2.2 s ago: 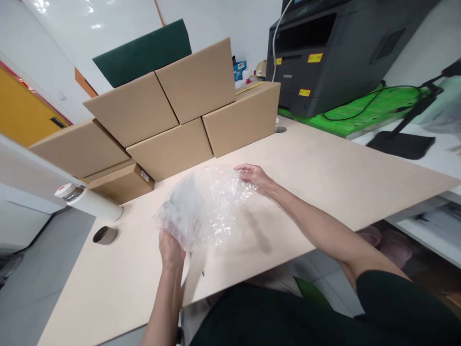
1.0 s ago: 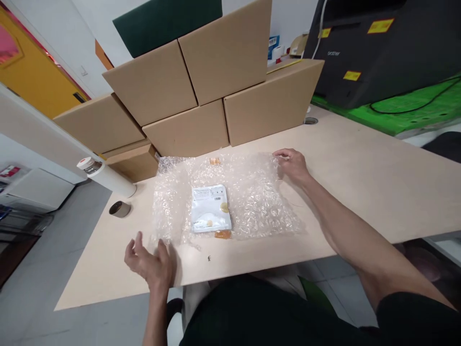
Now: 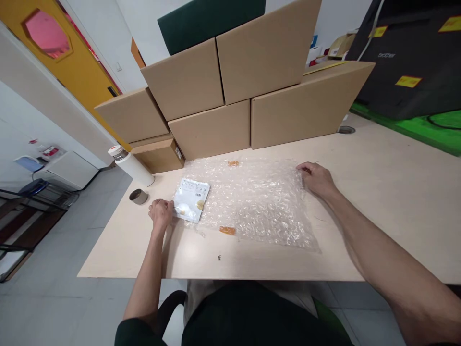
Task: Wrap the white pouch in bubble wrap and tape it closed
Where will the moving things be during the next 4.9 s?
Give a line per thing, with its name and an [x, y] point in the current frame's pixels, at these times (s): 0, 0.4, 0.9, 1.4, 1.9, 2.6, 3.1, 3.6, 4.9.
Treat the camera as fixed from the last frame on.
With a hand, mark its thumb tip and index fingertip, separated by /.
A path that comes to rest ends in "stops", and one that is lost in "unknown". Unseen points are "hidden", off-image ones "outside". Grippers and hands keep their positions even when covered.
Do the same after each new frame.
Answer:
white pouch with yellow print: [192, 200] [189, 202] [193, 214] [206, 211] [225, 202] [261, 181] [263, 184] [273, 219] [250, 191]
clear bubble wrap sheet: [241, 202] [243, 201] [240, 198] [237, 192] [244, 190] [263, 176] [266, 180] [281, 230] [253, 196]
left hand: [171, 202]/[171, 207] [171, 206]/[170, 210] [175, 223]/[174, 230] [200, 218]/[191, 206] [242, 225]/[238, 213] [281, 199]/[279, 187] [293, 211]/[289, 198] [244, 202]/[251, 184] [244, 210]/[237, 177]
right hand: [303, 173]/[296, 171] [303, 173]/[296, 171] [227, 198]/[221, 196] [212, 216]/[209, 214] [242, 203]/[238, 204] [278, 194]/[274, 198] [275, 178]/[283, 180] [291, 215]/[281, 203] unknown

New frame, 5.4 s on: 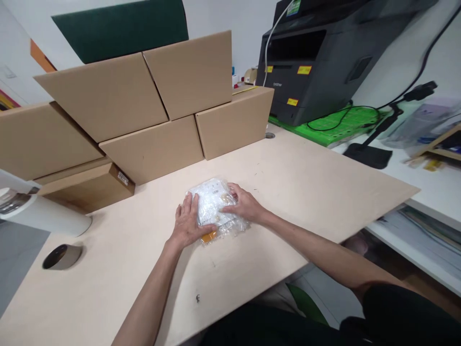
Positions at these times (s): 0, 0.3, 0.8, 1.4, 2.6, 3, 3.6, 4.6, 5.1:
white pouch with yellow print: [216, 206] [217, 205] [216, 206] [210, 203] [184, 234] [188, 244] [207, 239] [156, 260] [153, 263]
clear bubble wrap sheet: [219, 210] [219, 209] [218, 209] [217, 207] [210, 226] [200, 233] hidden [219, 221] [218, 226]
left hand: [213, 226]/[197, 195] [215, 227]/[199, 195] [217, 237]/[203, 199] [213, 221]/[217, 208] [172, 270]/[171, 259] [126, 298]/[118, 303] [187, 268]/[190, 276] [126, 289]/[129, 296] [124, 289]/[110, 281]
right hand: [221, 211]/[226, 184] [222, 206]/[225, 183] [229, 190]/[226, 185] [229, 191]/[228, 187] [244, 180]/[235, 175] [241, 197]/[241, 185] unknown

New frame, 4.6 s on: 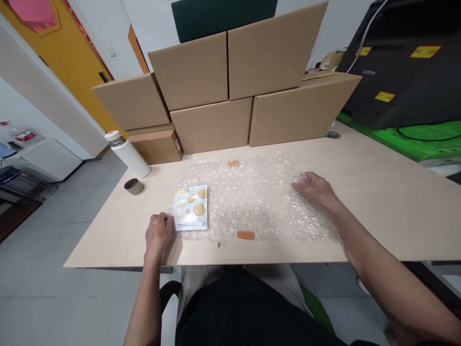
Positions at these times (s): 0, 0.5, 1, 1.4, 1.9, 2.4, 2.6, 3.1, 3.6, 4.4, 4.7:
white pouch with yellow print: [191, 208] [190, 207] [228, 194] [234, 198] [221, 188] [211, 188] [210, 188] [213, 189] [217, 187] [254, 182] [253, 179]
clear bubble wrap sheet: [249, 199] [248, 201] [250, 188] [250, 190] [236, 178] [223, 175] [221, 177] [227, 181] [233, 182] [254, 175] [254, 173]
left hand: [171, 216]/[170, 222] [171, 214]/[161, 207] [236, 209]/[229, 193] [246, 213]/[247, 214] [234, 201]/[238, 205] [225, 185]/[227, 188] [227, 188]/[228, 186] [238, 205]/[239, 189] [204, 186]/[191, 180] [277, 192]/[267, 182] [271, 194]/[264, 183]
right hand: [295, 182]/[299, 177] [192, 222]/[193, 215] [229, 219]/[229, 221] [250, 201]/[247, 206] [234, 192]/[235, 191] [227, 185]/[225, 185] [245, 173]/[244, 170] [251, 179]/[246, 182] [221, 178]/[222, 188] [269, 168]/[273, 171] [252, 173]/[260, 172]

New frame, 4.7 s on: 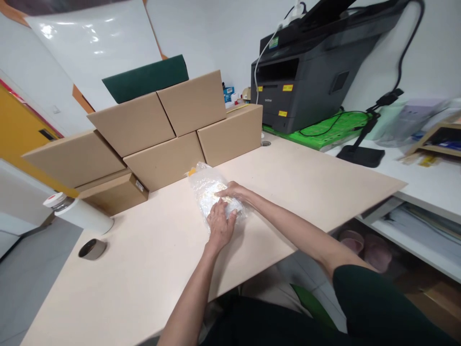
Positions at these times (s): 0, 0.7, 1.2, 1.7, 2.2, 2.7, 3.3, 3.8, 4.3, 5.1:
white pouch with yellow print: [218, 201] [229, 216] [225, 233] [216, 218] [219, 219] [221, 217] [221, 219] [216, 211] [194, 213] [182, 223]
clear bubble wrap sheet: [215, 196] [228, 211] [230, 238] [221, 222] [225, 226] [228, 228] [225, 228] [219, 217] [212, 215] [209, 216]
left hand: [234, 210]/[227, 202] [222, 222]/[212, 201] [211, 236]/[208, 213] [201, 209]/[193, 197] [225, 224]/[215, 204] [223, 237]/[203, 204] [218, 243]/[201, 206] [221, 225]/[222, 211] [179, 205]/[182, 196] [166, 235]/[145, 235]
right hand: [214, 196]/[221, 192] [222, 199]/[220, 195] [217, 210]/[218, 189] [215, 198]/[219, 186] [213, 207]/[215, 190] [216, 214]/[215, 191] [217, 216]/[216, 191] [226, 189]/[225, 183] [230, 194]/[223, 191] [227, 192]/[232, 194]

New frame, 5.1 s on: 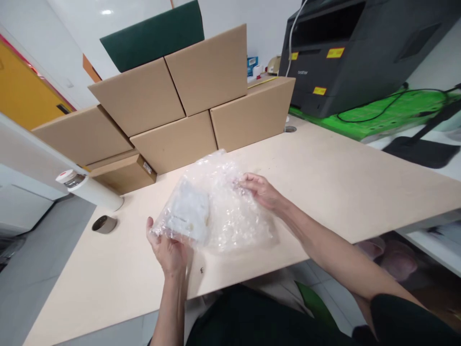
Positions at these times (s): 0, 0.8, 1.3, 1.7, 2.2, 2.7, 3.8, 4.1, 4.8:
white pouch with yellow print: [187, 211] [216, 218] [216, 218] [216, 219] [202, 215] [202, 217] [202, 217] [206, 216] [170, 233]
clear bubble wrap sheet: [216, 205] [223, 194] [221, 202] stops
left hand: [170, 223]/[149, 219] [145, 237]/[144, 241] [153, 257]/[149, 254] [204, 237]/[205, 234] [180, 212]/[182, 202] [168, 206]/[164, 196] [185, 232]/[188, 240] [196, 230]/[196, 231] [151, 248]/[154, 250]
right hand: [239, 184]/[244, 186] [264, 164]/[271, 164] [268, 173]/[267, 170] [231, 212]/[234, 205] [212, 215]/[218, 212] [218, 193]/[221, 197] [218, 201]/[221, 192] [210, 206]/[216, 198] [179, 224]/[182, 221]

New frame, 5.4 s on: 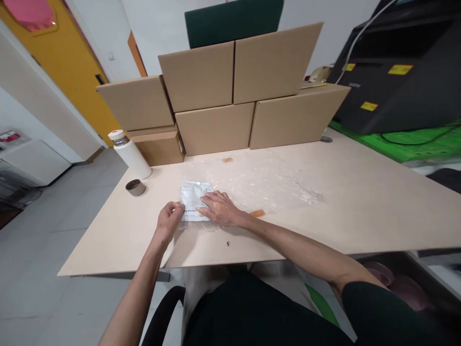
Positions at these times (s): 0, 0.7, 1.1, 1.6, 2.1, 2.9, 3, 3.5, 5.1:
white pouch with yellow print: [197, 201] [239, 193] [236, 195] [283, 173] [274, 180] [267, 186] [258, 185] [259, 187] [234, 184]
clear bubble wrap sheet: [241, 189] [248, 184] [246, 187] [261, 171] [257, 177] [255, 195] [250, 193] [253, 198] [239, 188]
left hand: [183, 203]/[181, 210] [255, 202]/[251, 203] [225, 195]/[213, 188] [304, 189]/[294, 176] [300, 201]/[296, 186] [251, 176]/[244, 172] [244, 174]/[234, 171] [245, 181]/[241, 171] [224, 182]/[228, 178]
right hand: [199, 209]/[200, 204] [260, 195]/[253, 196] [243, 188]/[242, 199] [290, 176]/[285, 182] [283, 166]/[289, 171] [273, 170]/[270, 172] [261, 171]/[265, 171] [260, 173]/[257, 165] [277, 172]/[273, 169]

